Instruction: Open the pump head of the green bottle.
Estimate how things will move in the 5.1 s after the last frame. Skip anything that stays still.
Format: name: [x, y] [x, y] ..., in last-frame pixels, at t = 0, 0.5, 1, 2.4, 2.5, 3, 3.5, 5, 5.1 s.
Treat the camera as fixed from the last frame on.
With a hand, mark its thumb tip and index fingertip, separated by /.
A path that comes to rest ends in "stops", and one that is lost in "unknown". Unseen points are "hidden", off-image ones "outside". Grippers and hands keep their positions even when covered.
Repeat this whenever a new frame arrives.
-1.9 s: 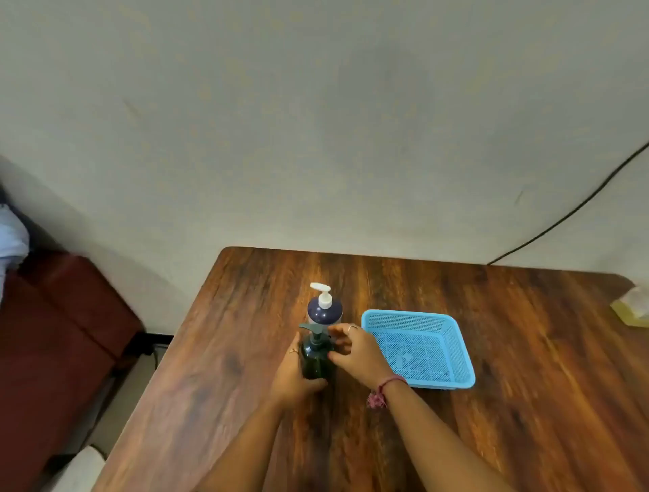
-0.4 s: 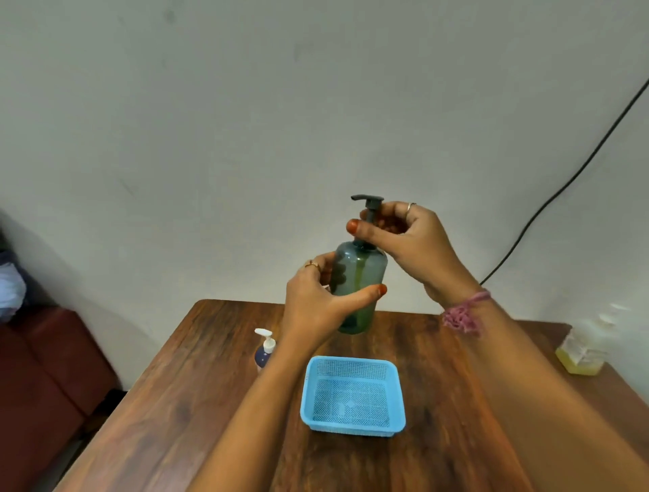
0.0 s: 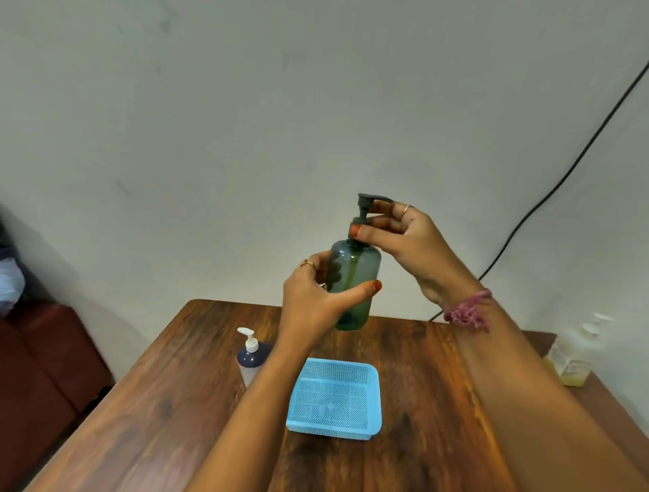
green translucent bottle: [353, 283] [360, 288] [361, 298] [367, 315] [365, 315] [367, 321] [354, 343] [290, 448] [288, 453]
dark green pump head with yellow tube: [361, 228] [365, 236] [369, 245] [374, 263] [374, 263] [379, 272] [398, 250] [358, 481] outside
left hand: [375, 283]/[339, 249] [385, 290]/[345, 256] [386, 300]/[346, 264] [392, 320]/[351, 282] [391, 320]/[350, 282] [392, 330]/[355, 290] [378, 357]/[345, 316] [301, 477]/[281, 436] [298, 483]/[279, 441]
right hand: [355, 230]/[361, 208] [361, 225]/[378, 196] [363, 239]/[379, 210] [375, 263]/[374, 237] [365, 262]/[375, 236] [365, 271]/[385, 239] [392, 254]/[409, 222] [349, 483]/[364, 483] outside

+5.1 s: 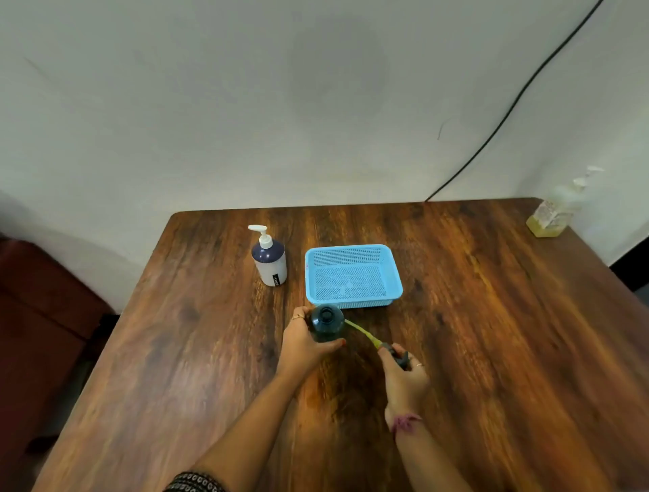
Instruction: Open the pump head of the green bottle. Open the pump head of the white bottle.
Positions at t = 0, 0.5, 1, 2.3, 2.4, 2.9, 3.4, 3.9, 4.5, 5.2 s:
green translucent bottle: [327, 324] [332, 334] stops
dark green pump head with yellow tube: [384, 347] [370, 364] [352, 359] stops
white square bottle with yellow liquid: [555, 212] [555, 212] [555, 212] [558, 213] [553, 214] [546, 219] [544, 212] [519, 192] [435, 187] [363, 185]
white pump head with clear tube: [582, 182] [582, 182] [582, 182] [590, 179] [585, 180] [574, 186] [578, 168] [565, 134] [465, 114] [375, 104]
left hand: [346, 342]/[319, 315] [352, 352]/[324, 322] [345, 329]/[322, 302] [578, 211]/[547, 188] [582, 211]/[547, 187] [574, 217]/[550, 194] [581, 202]/[551, 184] [570, 183]/[528, 162] [469, 180]/[434, 155] [371, 179]/[341, 150]
right hand: [381, 348]/[393, 347] [363, 372]/[375, 367] [384, 349]/[391, 354] [597, 179]/[606, 179] [588, 181]/[598, 177] [571, 185]/[578, 181] [580, 167]/[583, 164] [572, 135]/[571, 129] [471, 122]/[463, 109] [358, 101]/[372, 81]

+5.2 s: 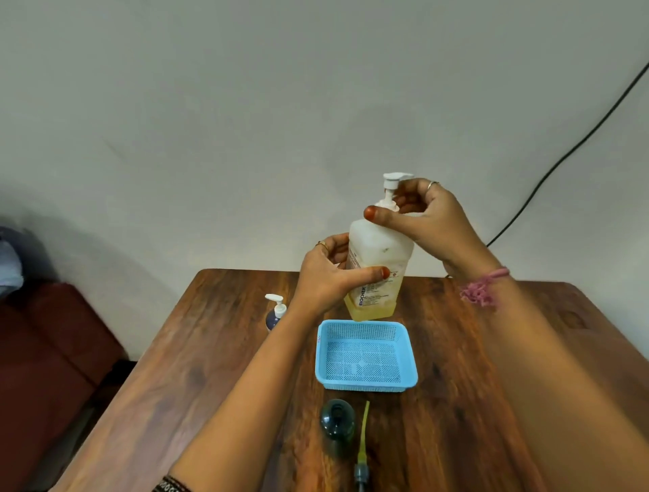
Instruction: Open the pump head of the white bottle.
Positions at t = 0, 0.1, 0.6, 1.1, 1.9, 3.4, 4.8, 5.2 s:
white square bottle with yellow liquid: [377, 267] [376, 265] [384, 268] [385, 272] [391, 291] [380, 322] [420, 436] [418, 434]
white pump head with clear tube: [387, 204] [384, 202] [393, 206] [393, 210] [420, 202] [474, 190] [469, 487] outside
left hand: [382, 272]/[355, 239] [380, 270]/[353, 238] [390, 272]/[361, 240] [392, 275]/[363, 243] [399, 297]/[371, 260] [391, 330]/[363, 292] [423, 456]/[403, 407] [419, 462]/[394, 402]
right hand: [370, 207]/[385, 186] [370, 206]/[382, 189] [385, 212]/[392, 197] [386, 219]/[390, 190] [408, 210]/[422, 177] [471, 172]/[476, 161] outside/[474, 484] outside/[470, 486]

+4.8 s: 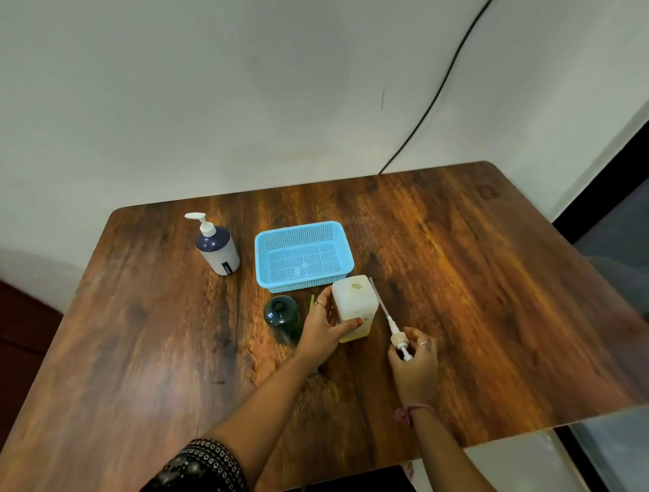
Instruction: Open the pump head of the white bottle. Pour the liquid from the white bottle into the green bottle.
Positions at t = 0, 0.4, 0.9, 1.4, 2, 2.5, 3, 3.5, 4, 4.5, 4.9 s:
green translucent bottle: [284, 319] [284, 319] [284, 319] [283, 315] [302, 243] [321, 142] [322, 75] [335, 57] [346, 55] [357, 51] [365, 50]
white square bottle with yellow liquid: [355, 306] [354, 307] [352, 309] [353, 307] [370, 239] [382, 117] [386, 20] outside outside outside outside
white pump head with clear tube: [396, 333] [393, 340] [369, 291] stops
left hand: [360, 321]/[340, 288] [357, 327]/[332, 287] [279, 311]/[257, 274] [296, 331]/[274, 298] [323, 254]/[294, 218] [343, 149]/[303, 104] [348, 78]/[298, 27] [363, 60]/[309, 6] [375, 61]/[319, 7] [388, 57]/[330, 2] [398, 56]/[338, 0]
right hand: [393, 346]/[404, 333] [384, 353]/[401, 335] [352, 335]/[384, 301] [333, 319]/[365, 296] [348, 252]/[380, 226] [361, 130]/[393, 95] [367, 59]/outside [391, 36]/outside [407, 33]/outside [425, 18]/outside [436, 11]/outside

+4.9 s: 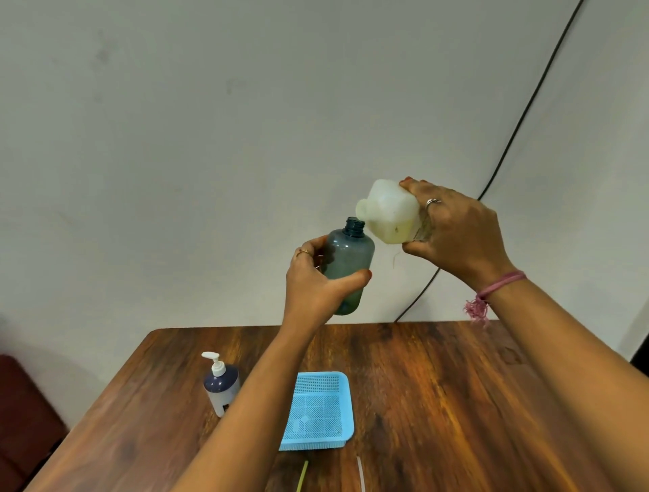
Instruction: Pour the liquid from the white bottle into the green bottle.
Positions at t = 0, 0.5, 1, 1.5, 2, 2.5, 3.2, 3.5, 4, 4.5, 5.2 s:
white square bottle with yellow liquid: [402, 213] [407, 211] [408, 209] [404, 207] [402, 206] [397, 204] [395, 202] [397, 202] [398, 203] stops
right hand: [404, 241]/[411, 182] [411, 237]/[413, 179] [411, 233]/[415, 176] [411, 232]/[410, 175] [408, 230]/[407, 175] [403, 228]/[404, 171] [402, 226]/[402, 170] [404, 227]/[404, 169] stops

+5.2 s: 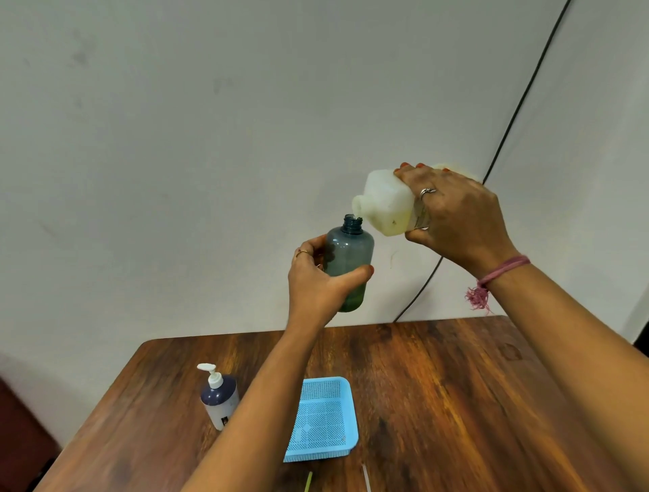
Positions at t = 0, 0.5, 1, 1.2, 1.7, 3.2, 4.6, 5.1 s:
green translucent bottle: [348, 263] [350, 263] [349, 264] [350, 264] [356, 260] [361, 262] [262, 387] outside
white square bottle with yellow liquid: [403, 202] [403, 201] [405, 202] [405, 202] [412, 197] [415, 196] [341, 352] [336, 488]
left hand: [372, 270]/[330, 234] [372, 270]/[332, 236] [372, 270]/[331, 236] [374, 271]/[333, 236] [381, 266]/[339, 233] [385, 268]/[343, 235] [276, 406]/[253, 362] outside/[244, 486]
right hand: [408, 227]/[408, 169] [411, 226]/[409, 169] [411, 224]/[410, 168] [410, 226]/[410, 169] [418, 221]/[418, 163] [423, 220]/[419, 164] [318, 360]/[357, 333] outside/[358, 471]

